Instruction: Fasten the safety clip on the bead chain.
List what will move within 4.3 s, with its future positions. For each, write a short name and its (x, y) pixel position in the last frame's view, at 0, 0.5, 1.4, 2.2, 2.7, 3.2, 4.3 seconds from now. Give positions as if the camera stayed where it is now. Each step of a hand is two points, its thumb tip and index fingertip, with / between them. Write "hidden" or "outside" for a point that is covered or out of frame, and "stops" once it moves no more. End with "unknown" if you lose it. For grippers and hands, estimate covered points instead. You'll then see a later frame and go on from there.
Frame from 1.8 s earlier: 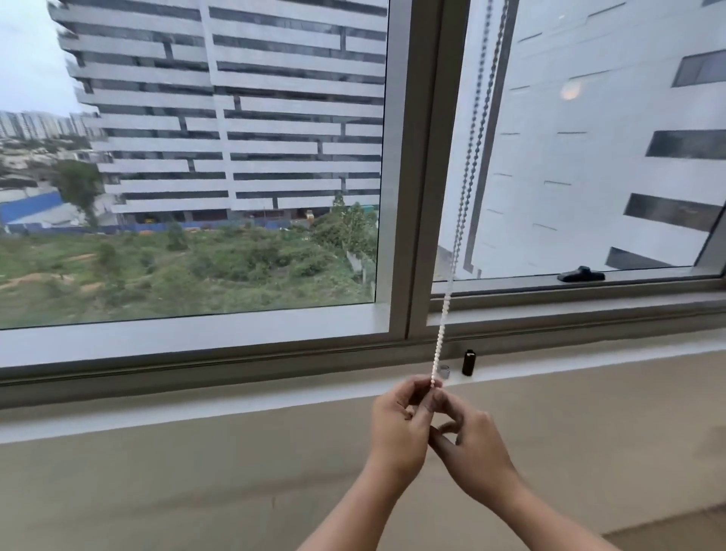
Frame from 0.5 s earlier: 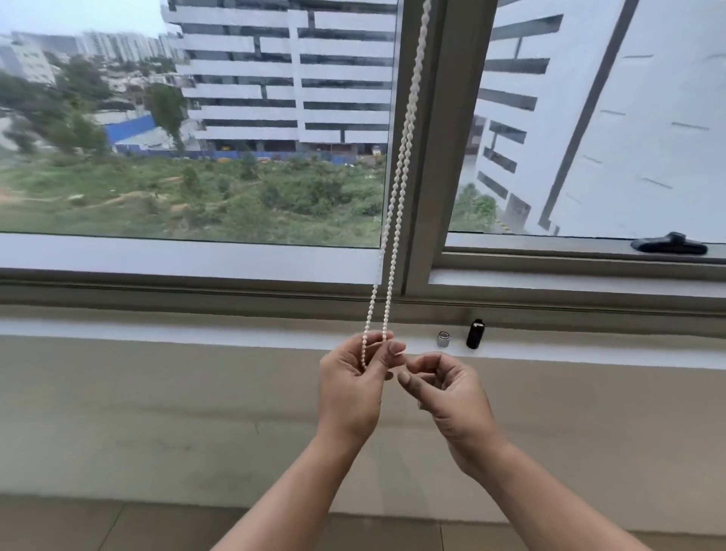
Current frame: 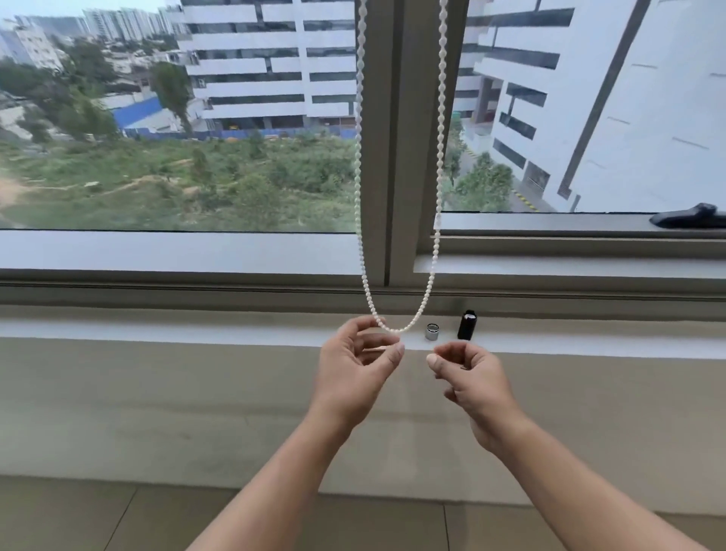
white bead chain: (358, 204) (358, 204) (360, 216) (296, 192) (300, 175) (253, 178) (192, 170)
black cylindrical clip body: (466, 325) (466, 326) (457, 332) (311, 365) (310, 390) (318, 395) (313, 333)
small silver clip cap: (432, 332) (432, 332) (381, 347) (256, 332) (263, 337) (295, 334) (263, 327)
left hand: (401, 347)/(387, 328) (427, 330)/(414, 314) (388, 354)/(384, 339) (264, 339)/(264, 314) (281, 344)/(270, 252) (298, 337)/(310, 295) (263, 338)/(268, 290)
right hand: (426, 358)/(435, 355) (460, 328)/(481, 313) (451, 338)/(444, 323) (296, 380)/(292, 358) (299, 402)/(283, 376) (305, 411)/(293, 378) (291, 347)/(304, 299)

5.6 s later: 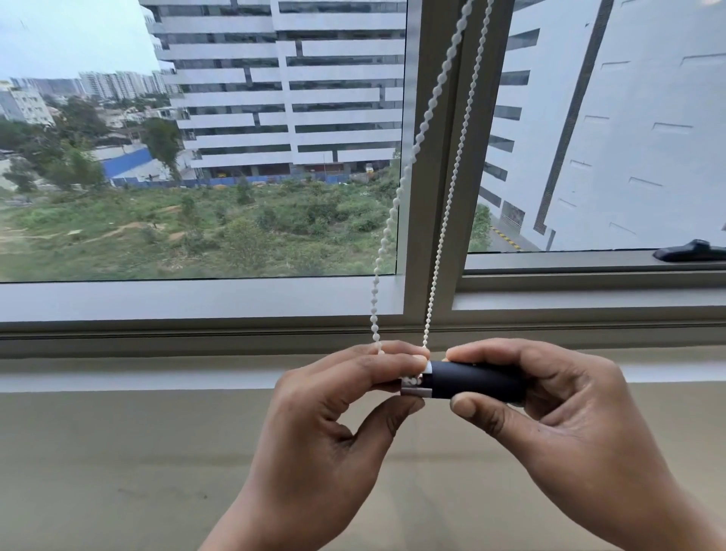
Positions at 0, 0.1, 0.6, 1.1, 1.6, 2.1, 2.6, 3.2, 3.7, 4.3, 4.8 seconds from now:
white bead chain: (387, 233) (388, 231) (386, 235) (406, 241) (406, 245) (436, 236) (443, 241) (434, 241) (439, 245) (432, 247) (450, 254)
black cylindrical clip body: (476, 382) (476, 383) (481, 380) (489, 390) (485, 396) (500, 392) (519, 387) (521, 396) (518, 384) (511, 389) (510, 398)
small silver clip cap: (416, 384) (416, 384) (422, 364) (424, 380) (426, 388) (434, 379) (446, 383) (444, 387) (442, 384) (440, 387) (435, 391)
left hand: (413, 393)/(423, 361) (411, 392)/(422, 361) (431, 367)/(438, 336) (442, 395)/(439, 365) (444, 391)/(440, 366) (458, 386)/(460, 373) (473, 398)/(466, 356) (469, 406)/(473, 370) (471, 404)/(463, 357) (453, 399)/(461, 359) (449, 392)/(454, 370)
right hand: (446, 410)/(452, 348) (455, 401)/(449, 355) (469, 402)/(459, 350) (472, 402)/(459, 357) (466, 418)/(453, 376) (474, 401)/(471, 357) (492, 424)/(485, 364) (499, 410)/(491, 360) (497, 411)/(496, 354) (496, 418)/(479, 363) (498, 417)/(475, 379)

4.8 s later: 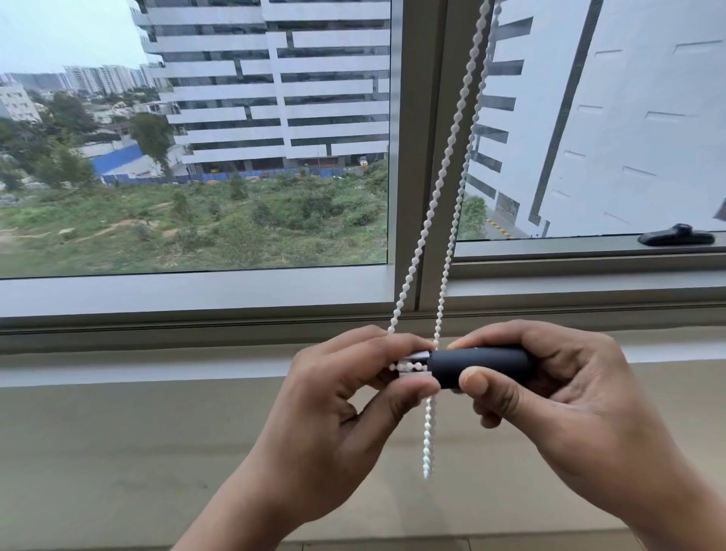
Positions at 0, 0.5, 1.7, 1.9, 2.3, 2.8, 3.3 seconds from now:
white bead chain: (425, 233) (419, 228) (415, 223) (405, 222) (428, 205) (451, 189) (459, 196)
black cylindrical clip body: (480, 365) (494, 363) (472, 355) (460, 386) (452, 352) (447, 345) (439, 349)
small silver clip cap: (414, 364) (423, 364) (415, 352) (424, 366) (429, 354) (435, 342) (439, 334)
left hand: (426, 364)/(433, 345) (437, 374)/(446, 345) (431, 358)/(433, 317) (413, 340)/(427, 304) (441, 325)/(469, 299) (446, 313)/(427, 295) (437, 350)/(442, 343)
right hand: (467, 381)/(450, 351) (472, 392)/(467, 338) (445, 378)/(445, 329) (437, 400)/(427, 356) (439, 352)/(446, 339) (428, 349)/(436, 339) (431, 357)/(435, 344)

